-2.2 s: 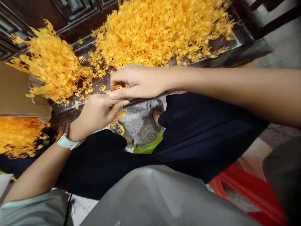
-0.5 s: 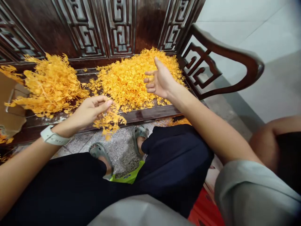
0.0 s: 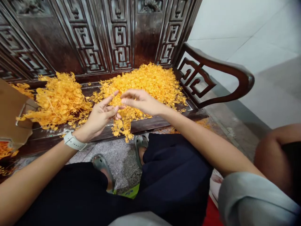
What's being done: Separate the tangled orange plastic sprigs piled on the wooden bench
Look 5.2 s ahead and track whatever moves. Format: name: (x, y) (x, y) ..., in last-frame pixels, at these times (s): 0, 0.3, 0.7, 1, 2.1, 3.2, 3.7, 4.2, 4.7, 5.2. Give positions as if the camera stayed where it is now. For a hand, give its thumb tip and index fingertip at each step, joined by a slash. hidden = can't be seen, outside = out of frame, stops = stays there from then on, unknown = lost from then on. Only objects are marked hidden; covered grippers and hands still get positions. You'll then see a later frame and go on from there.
orange plastic sprig with branching stem: (120, 119) (122, 123) (120, 129) (110, 125) (88, 125) (109, 116) (114, 120) (89, 113) (101, 117) (102, 122)
left hand: (122, 109)/(120, 94) (122, 104)/(124, 94) (118, 109)/(114, 110) (103, 115)/(97, 116) (92, 131)/(82, 138) (110, 117)/(105, 122) (115, 121)/(101, 124) (93, 110)/(78, 117) (107, 113)/(93, 121) (97, 121)/(80, 126)
right hand: (121, 102)/(121, 101) (117, 109)/(118, 108) (118, 101)/(128, 105) (142, 86)/(150, 90) (147, 90)/(151, 92) (114, 101)/(122, 103) (118, 117)/(131, 118) (134, 104)/(136, 109) (111, 110)/(114, 117) (122, 133)/(130, 130)

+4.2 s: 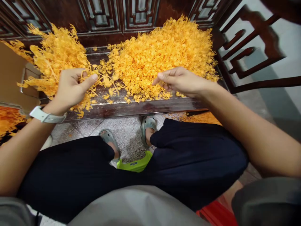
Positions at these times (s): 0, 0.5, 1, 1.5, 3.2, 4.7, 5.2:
orange plastic sprig with branching stem: (95, 83) (111, 89) (112, 97) (30, 75) (31, 69) (119, 119) (113, 89)
left hand: (100, 78)/(82, 88) (120, 84)/(100, 93) (105, 94)/(85, 98) (61, 82)/(39, 96) (42, 49)/(28, 74) (128, 113)/(118, 124) (90, 62)/(105, 70)
right hand: (155, 75)/(154, 84) (126, 80)/(127, 91) (137, 113)/(145, 110) (159, 121)/(163, 122) (127, 120)/(125, 113) (169, 39)/(172, 48) (133, 63)/(133, 74)

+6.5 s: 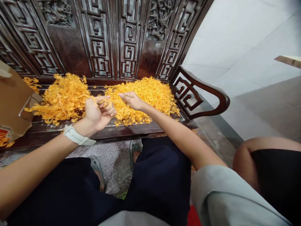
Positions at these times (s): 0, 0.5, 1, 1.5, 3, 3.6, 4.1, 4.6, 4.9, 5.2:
orange plastic sprig with branching stem: (106, 102) (85, 106) (83, 109) (82, 111) (124, 130) (125, 130) (121, 129) (93, 129) (103, 124) (104, 115)
left hand: (108, 96)/(97, 105) (82, 92)/(72, 102) unknown
right hand: (116, 92)/(128, 101) (110, 101)/(118, 108) (145, 100)/(149, 104) (137, 92)/(135, 94) (117, 115)/(119, 115) (134, 129)/(132, 125) (136, 116)/(147, 109) unknown

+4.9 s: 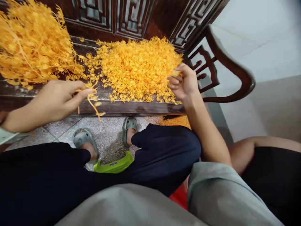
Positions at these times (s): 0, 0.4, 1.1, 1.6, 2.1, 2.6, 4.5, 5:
orange plastic sprig with branching stem: (92, 97) (92, 84) (42, 70) (82, 89) (43, 65) (77, 77) hidden hidden
left hand: (90, 92)/(81, 102) (96, 54)/(97, 79) (28, 33)/(45, 71) (70, 58)/(70, 83) (32, 29)/(50, 60) (67, 46)/(80, 62) unknown
right hand: (171, 72)/(184, 79) (139, 78)/(144, 70) (125, 76)/(128, 85) (108, 79)/(121, 85) (139, 71)/(142, 67) (134, 69)/(136, 62) unknown

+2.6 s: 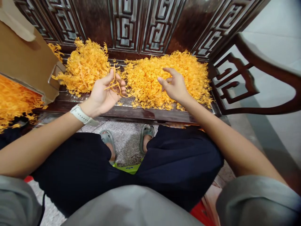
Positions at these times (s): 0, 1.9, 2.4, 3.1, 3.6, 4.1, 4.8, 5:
small orange plastic sprig: hidden hidden (162, 67) (142, 88) (146, 90) (124, 91) (140, 107) (128, 88)

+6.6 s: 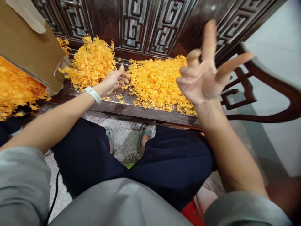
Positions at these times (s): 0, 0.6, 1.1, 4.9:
left hand: (127, 67)/(127, 79) (114, 76)/(108, 67) (110, 82)/(107, 84) (46, 31)/(58, 42)
right hand: (201, 48)/(185, 60) (139, 95)/(146, 95) unknown

